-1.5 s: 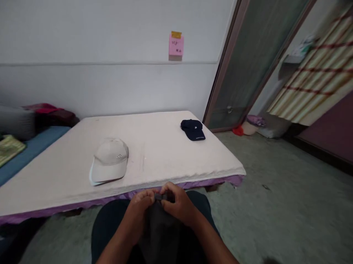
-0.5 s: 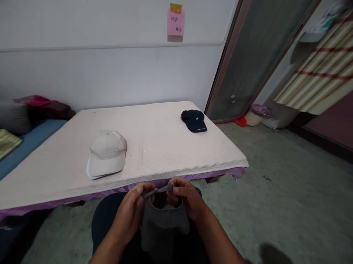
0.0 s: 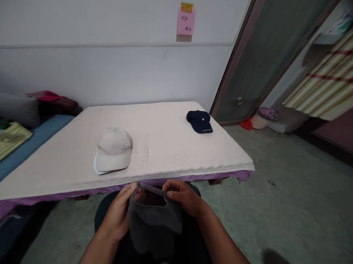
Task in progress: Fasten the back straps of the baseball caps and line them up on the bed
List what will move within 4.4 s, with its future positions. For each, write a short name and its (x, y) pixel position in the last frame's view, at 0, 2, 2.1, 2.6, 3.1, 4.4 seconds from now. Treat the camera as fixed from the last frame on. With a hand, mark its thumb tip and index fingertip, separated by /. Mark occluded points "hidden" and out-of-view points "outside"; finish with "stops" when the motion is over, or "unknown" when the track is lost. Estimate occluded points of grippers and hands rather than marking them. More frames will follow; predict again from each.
gray "Always" baseball cap: (154, 224) (161, 165) (166, 160) (183, 105) (177, 120) (176, 121)
right hand: (167, 194)/(166, 191) (194, 169)/(190, 168) (196, 159)/(192, 159) (193, 113)/(196, 117) (187, 125)/(189, 127) (163, 143)/(164, 145)

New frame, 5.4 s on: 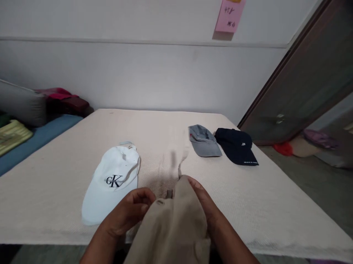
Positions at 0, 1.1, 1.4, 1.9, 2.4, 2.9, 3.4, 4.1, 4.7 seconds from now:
beige baseball cap: (171, 227) (167, 216) (164, 219) (170, 231) (171, 233) (171, 237) (171, 238) (171, 242) (171, 243)
left hand: (149, 206)/(152, 199) (152, 187)/(152, 182) (146, 186)/(146, 178) (165, 185)/(166, 190) (167, 190)/(168, 193) (167, 188)/(167, 195) (171, 192)/(171, 198) (171, 193)/(172, 201) (169, 196)/(173, 199)
right hand: (183, 183)/(181, 184) (192, 185)/(192, 184) (187, 198)/(185, 196) (193, 177)/(194, 181) (187, 186)/(189, 190) (185, 193)/(185, 196) (185, 190)/(186, 192) (182, 194)/(187, 195) (182, 193)/(185, 194)

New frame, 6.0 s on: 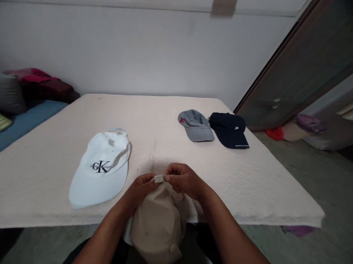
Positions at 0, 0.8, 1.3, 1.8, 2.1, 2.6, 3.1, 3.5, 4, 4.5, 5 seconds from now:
beige baseball cap: (157, 221) (158, 222) (157, 222) (159, 222) (159, 222) (159, 225) (159, 226) (159, 225) (153, 203) (169, 206) (139, 186)
left hand: (160, 180)/(162, 180) (159, 180)/(162, 181) (159, 183)/(163, 183) (162, 186)/(165, 182) (158, 182)/(164, 184) (161, 187)/(163, 183) (160, 185)/(166, 190) (160, 182)/(163, 188) (130, 163)/(136, 164) (153, 177)/(162, 178) (111, 157)/(115, 153)
right hand: (165, 177)/(168, 177) (169, 176)/(166, 173) (163, 177)/(163, 181) (161, 173)/(161, 177) (167, 174)/(163, 172) (164, 182)/(163, 176) (162, 186)/(161, 182) (161, 182)/(160, 181) (164, 182)/(160, 182) (187, 155)/(183, 158) (180, 202)/(168, 191)

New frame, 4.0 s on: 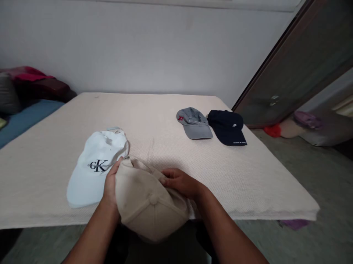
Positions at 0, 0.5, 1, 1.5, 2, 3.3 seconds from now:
beige baseball cap: (150, 199) (166, 202) (141, 187) (148, 149) (167, 113) (167, 117)
white CK baseball cap: (97, 166) (97, 166) (97, 166) (97, 166) (97, 166) (116, 170)
left hand: (127, 161)/(134, 162) (151, 175)/(160, 176) (108, 155)/(113, 151) (113, 153)/(124, 148) (128, 156)/(130, 154) unknown
right hand: (162, 180)/(158, 180) (185, 152)/(181, 156) (178, 198)/(166, 188) (182, 155)/(180, 154) (180, 123)/(183, 124) (138, 154)/(139, 156)

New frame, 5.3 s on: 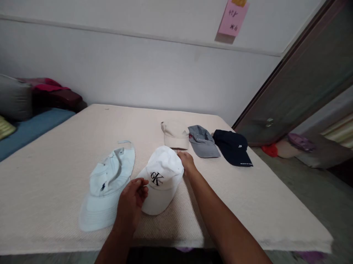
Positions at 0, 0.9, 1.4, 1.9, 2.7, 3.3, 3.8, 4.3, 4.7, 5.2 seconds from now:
white CK baseball cap: (161, 178) (184, 213) (202, 225) (211, 229) (214, 234) (223, 243) (222, 246) (219, 249) stops
left hand: (143, 181)/(143, 180) (169, 189)/(164, 191) (187, 193)/(188, 194) (182, 197)/(184, 184) (186, 199)/(188, 193) (189, 195)/(192, 197) (194, 198)/(197, 201) (191, 200)/(193, 200) (194, 202)/(196, 203) (190, 200)/(193, 202)
right hand: (177, 150)/(177, 155) (193, 181)/(185, 187) (198, 184)/(190, 185) (203, 190)/(198, 187) (211, 183)/(206, 175) (220, 189)/(213, 184) (202, 193)/(201, 193) (204, 192)/(198, 185) (202, 195)/(196, 189) (201, 198)/(202, 201)

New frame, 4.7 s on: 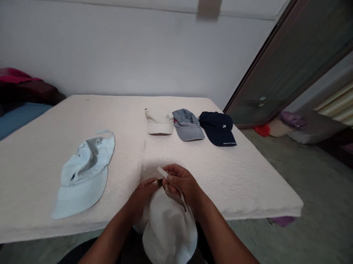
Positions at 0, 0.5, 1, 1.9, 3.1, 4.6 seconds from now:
right hand: (168, 176)/(165, 170) (170, 178)/(172, 181) (170, 180)/(173, 183) (170, 185)/(171, 189) (168, 181)/(170, 186) (170, 187)/(170, 190)

